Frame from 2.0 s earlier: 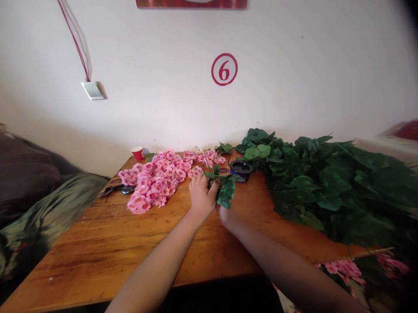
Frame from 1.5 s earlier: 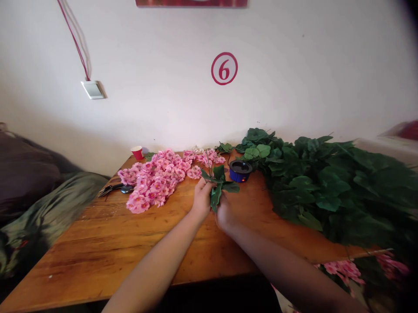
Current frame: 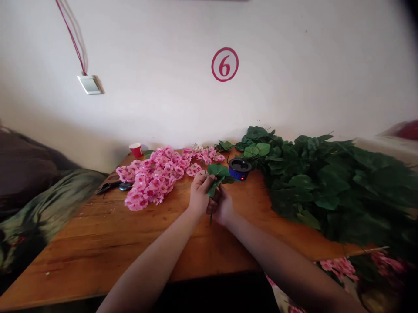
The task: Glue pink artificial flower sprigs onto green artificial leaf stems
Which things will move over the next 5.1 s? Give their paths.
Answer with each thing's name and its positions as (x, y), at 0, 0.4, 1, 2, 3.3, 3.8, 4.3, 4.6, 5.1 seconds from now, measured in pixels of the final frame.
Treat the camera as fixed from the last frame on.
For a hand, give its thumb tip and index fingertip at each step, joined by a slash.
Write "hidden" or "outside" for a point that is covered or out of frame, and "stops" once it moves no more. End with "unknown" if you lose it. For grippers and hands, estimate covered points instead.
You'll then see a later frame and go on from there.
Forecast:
green artificial leaf stem: (217, 178) (217, 179) (218, 180) (212, 181) (207, 181) stops
left hand: (214, 175)/(211, 183) (213, 176)/(212, 184) (214, 177)/(210, 178) (208, 174)/(205, 178) (206, 175)/(210, 175) (204, 174)/(209, 175) stops
right hand: (217, 180)/(214, 196) (214, 182)/(214, 198) (242, 176)/(234, 171) unknown

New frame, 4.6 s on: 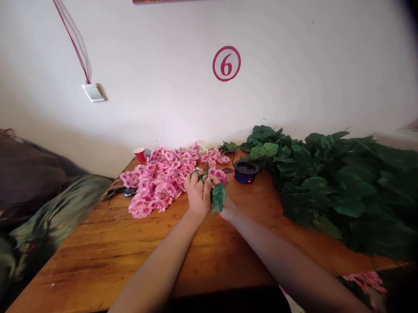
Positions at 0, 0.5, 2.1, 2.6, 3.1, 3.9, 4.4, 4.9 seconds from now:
green artificial leaf stem: (214, 187) (212, 186) (210, 190) (208, 180) (211, 182) (214, 179) (220, 182) (219, 182)
left hand: (208, 179)/(213, 181) (207, 181)/(212, 181) (203, 185)/(210, 185) (200, 175)/(201, 173) (205, 177)/(205, 180) (214, 186)/(208, 183) (216, 188)/(213, 188) (214, 184)/(212, 191)
right hand: (207, 184)/(204, 177) (208, 183)/(205, 178) (206, 187)/(205, 180) (212, 187)/(209, 192) (213, 188)/(212, 194) unknown

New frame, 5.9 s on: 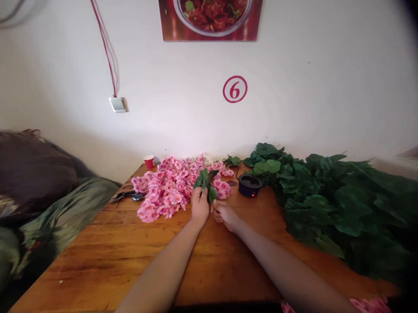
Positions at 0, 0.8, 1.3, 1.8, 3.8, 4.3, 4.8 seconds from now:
left hand: (205, 188)/(206, 195) (207, 193)/(205, 198) (207, 190)/(208, 193) (206, 184)/(208, 187) unknown

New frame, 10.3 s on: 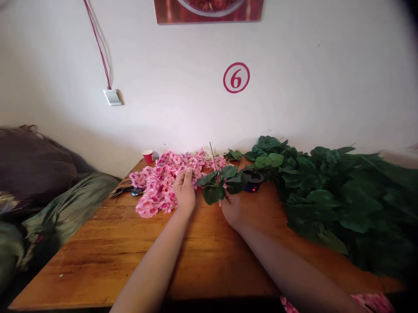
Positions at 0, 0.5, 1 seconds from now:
left hand: (189, 169)/(195, 173) (214, 186)/(216, 186) (217, 189)/(218, 187)
right hand: (218, 194)/(218, 200) (216, 196)/(216, 191) (217, 198)/(220, 206)

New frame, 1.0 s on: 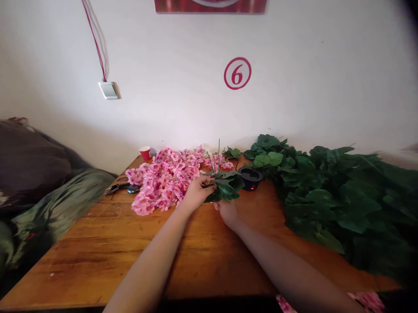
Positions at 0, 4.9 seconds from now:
green artificial leaf stem: (223, 186) (209, 211)
left hand: (216, 187)/(217, 185) (208, 201)/(205, 207)
right hand: (215, 196)/(218, 204) (225, 185)/(221, 186)

